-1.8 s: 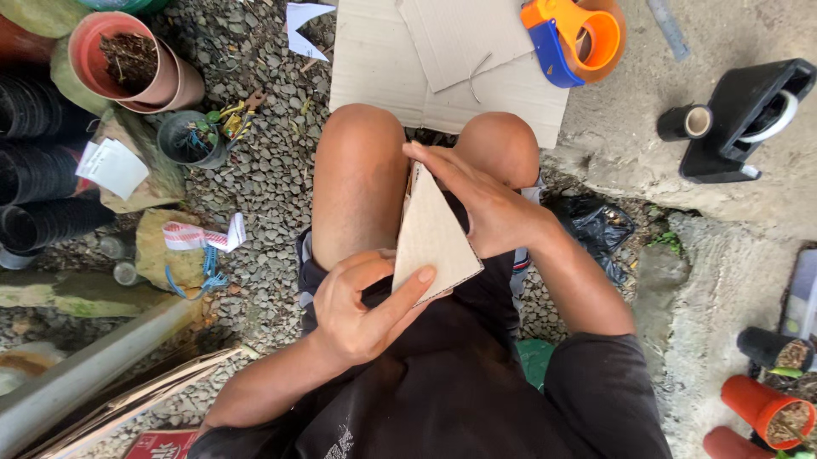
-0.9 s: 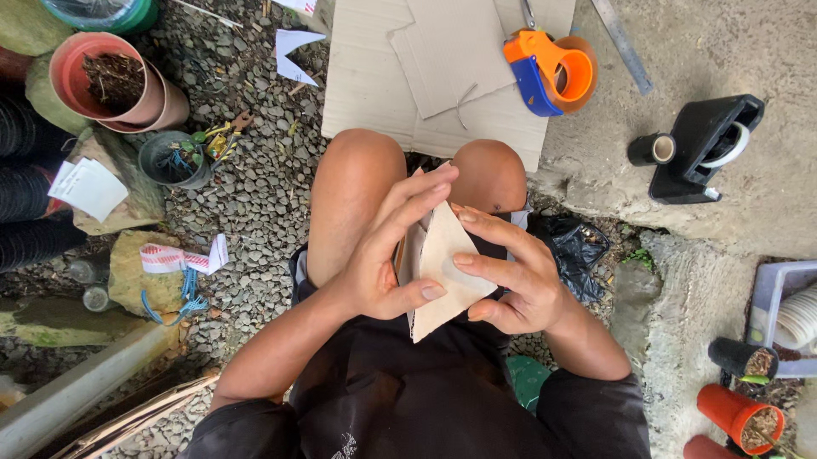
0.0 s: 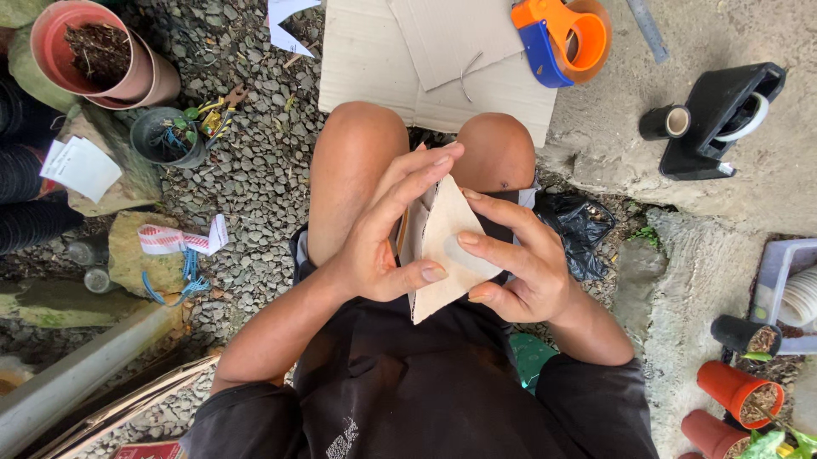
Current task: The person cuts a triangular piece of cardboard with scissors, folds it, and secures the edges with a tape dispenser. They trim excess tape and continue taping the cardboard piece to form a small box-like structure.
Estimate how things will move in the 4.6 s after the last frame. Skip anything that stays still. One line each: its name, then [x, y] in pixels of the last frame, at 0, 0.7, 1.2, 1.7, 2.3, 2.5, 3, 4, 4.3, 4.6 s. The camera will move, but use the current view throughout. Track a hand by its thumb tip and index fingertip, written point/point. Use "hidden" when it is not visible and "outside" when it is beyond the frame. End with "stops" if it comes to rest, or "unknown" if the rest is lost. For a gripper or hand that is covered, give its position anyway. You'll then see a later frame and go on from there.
triangular cardboard box: [449, 251] [498, 239] [505, 239] [511, 229] [519, 224] [521, 222] [524, 218] [554, 199] [547, 201] [515, 248]
orange and blue tape dispenser: [560, 42] [560, 42] [560, 42] [560, 42] [560, 42] [560, 42] [560, 42] [626, 26] [723, 102] [599, 202]
left hand: [444, 274]/[445, 167] [489, 245]/[501, 168] [501, 255]/[514, 180] [481, 299]/[507, 214] [489, 296]/[507, 200] [495, 292]/[508, 199] [501, 276]/[514, 198] [529, 210]/[546, 175] [517, 208]/[535, 181] [507, 227]/[522, 185]
right hand: [471, 298]/[465, 235] [515, 279]/[512, 217] [522, 284]/[524, 219] [534, 280]/[525, 215] [539, 283]/[540, 206] [540, 276]/[549, 192] [539, 261]/[547, 184] [631, 33]/[652, 17] [743, 198]/[771, 84] [657, 310]/[659, 207]

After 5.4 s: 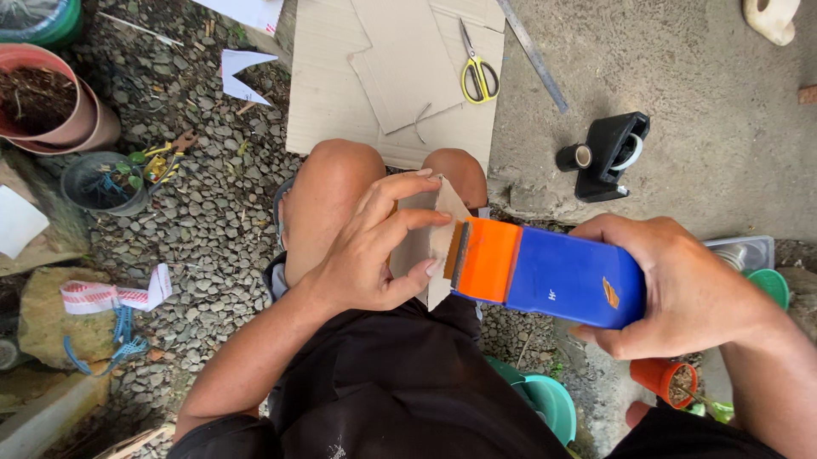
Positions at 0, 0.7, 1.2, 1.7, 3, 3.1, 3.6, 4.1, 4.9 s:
triangular cardboard box: [440, 242] [465, 227] [466, 199] [463, 184] [463, 192] [463, 190] [460, 186] [469, 180] [460, 188]
orange and blue tape dispenser: [543, 270] [561, 245] [565, 206] [555, 191] [559, 200] [558, 200] [560, 193] [565, 188] [559, 192]
left hand: [435, 262]/[443, 220] [455, 245]/[463, 215] [454, 222]/[460, 195] [445, 216]/[465, 195] [444, 226]/[460, 202] [448, 223]/[463, 200] [445, 241]/[466, 196] [472, 265]/[465, 195] [480, 255]/[452, 206]
right hand: [588, 335]/[562, 258] [595, 302]/[568, 241] [596, 270]/[568, 203] [591, 258]/[560, 187] [590, 270]/[561, 191] [590, 270]/[561, 192] [590, 263]/[561, 186] [584, 259]/[558, 187] [574, 263]/[544, 188]

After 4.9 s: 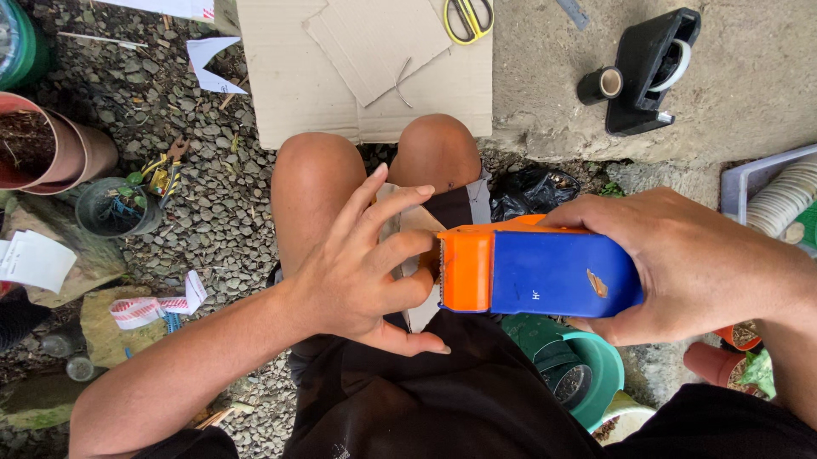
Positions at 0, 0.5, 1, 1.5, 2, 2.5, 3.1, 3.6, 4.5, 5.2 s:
triangular cardboard box: [414, 259] [413, 262] [410, 263] [404, 260] [403, 261] [408, 267] [418, 276] [414, 261] [406, 264] [415, 252]
orange and blue tape dispenser: [536, 269] [527, 271] [528, 274] [522, 277] [528, 283] [584, 287] [540, 279] [544, 275] [563, 242] [571, 240]
left hand: [445, 346]/[404, 287] [437, 320]/[420, 276] [409, 393]/[416, 281] [432, 325]/[405, 285] [416, 320]/[408, 282] [418, 323]/[410, 277] [433, 341]/[399, 303] [422, 311]/[453, 272] [420, 307]/[451, 265] [423, 300]/[451, 267]
right hand: [573, 333]/[534, 225] [566, 330]/[523, 217] [567, 325]/[527, 226] [558, 330]/[518, 230] [572, 340]/[519, 237] [610, 343]/[588, 244] [574, 329]/[541, 226] [580, 335]/[521, 238] [555, 269]/[518, 215] [597, 294]/[615, 212]

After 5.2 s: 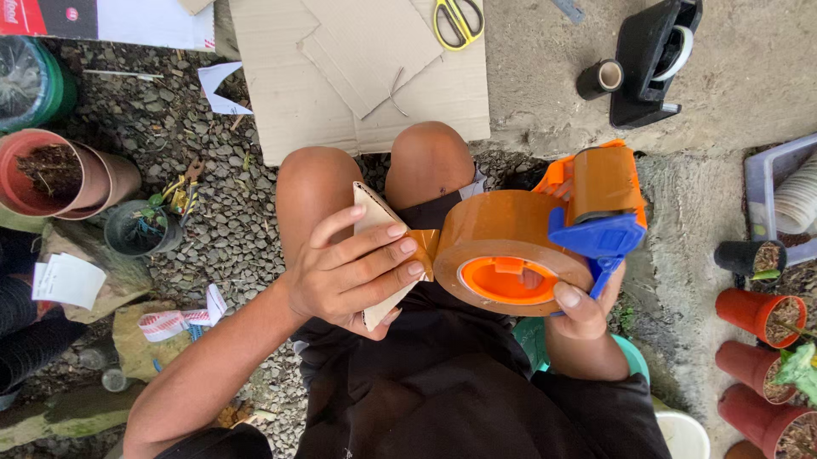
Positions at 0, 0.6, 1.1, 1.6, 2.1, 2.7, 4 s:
triangular cardboard box: [384, 255] [387, 255] [386, 256] [395, 256] [397, 251] [407, 258] [404, 261]
orange and blue tape dispenser: [543, 236] [526, 158] [469, 148] [605, 241] [540, 308] [575, 263] [535, 276]
left hand: [395, 302]/[418, 268] [397, 304]/[405, 272] [395, 303]/[403, 272] [408, 306]/[408, 275] [408, 305]/[405, 274] [419, 354]/[406, 289] [416, 306]/[423, 276]
right hand: [568, 290]/[589, 205] [577, 184]/[536, 129] [523, 148]/[481, 150] [595, 291]/[639, 211] [547, 352]/[593, 278] [571, 314]/[627, 241] [559, 308]/[597, 225]

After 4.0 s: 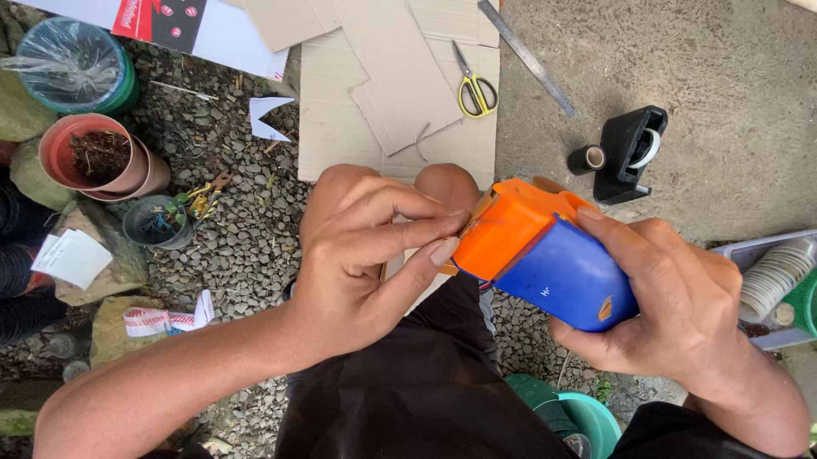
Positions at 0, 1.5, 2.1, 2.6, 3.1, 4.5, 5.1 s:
triangular cardboard box: [420, 274] [420, 274] [420, 274] [420, 274] [420, 274] [396, 251] [404, 255]
orange and blue tape dispenser: [543, 255] [508, 245] [505, 262] [513, 278] [474, 263] [473, 266] [485, 269]
left hand: [450, 249]/[461, 222] [418, 201]/[415, 203] [400, 217]/[389, 227] [368, 242]/[366, 252] [356, 233]/[357, 242] [358, 286]/[373, 212] [410, 234]/[418, 194]
right hand: [559, 292]/[598, 205] [528, 300]/[553, 195] [543, 324]/[545, 214] [546, 332]/[517, 246] [511, 320]/[494, 232] [503, 318]/[478, 230] [517, 317]/[490, 232]

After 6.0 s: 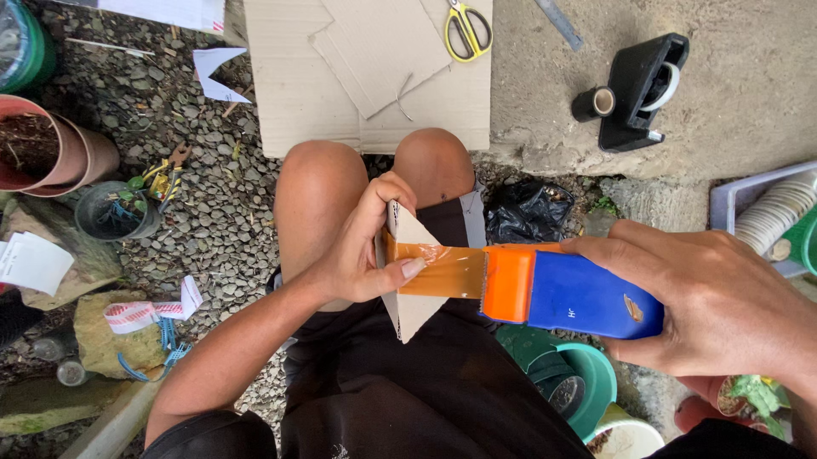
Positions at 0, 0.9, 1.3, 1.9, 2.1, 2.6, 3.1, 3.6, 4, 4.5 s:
triangular cardboard box: [417, 270] [427, 271] [429, 262] [437, 276] [437, 272] [435, 272] [443, 279] [422, 273] [448, 264] [487, 242]
orange and blue tape dispenser: [569, 291] [544, 278] [564, 288] [547, 281] [555, 281] [543, 294] [558, 306] [587, 236] [559, 69] [545, 58]
left hand: [412, 265]/[409, 212] [447, 313]/[473, 278] [451, 306]/[475, 277] [454, 319]/[477, 293] [447, 331]/[471, 288] [444, 322]/[466, 296] [445, 333]/[473, 306] [426, 320]/[461, 287] [444, 311]/[487, 270] [462, 346]/[482, 184]
right hand: [607, 340]/[560, 239] [574, 328]/[542, 231] [576, 351]/[560, 245] [565, 327]/[510, 243] [595, 333]/[538, 245] [576, 345]/[515, 260] [609, 357]/[542, 273] [568, 261]/[534, 212] [524, 98]/[558, 29] [498, 68]/[538, 5]

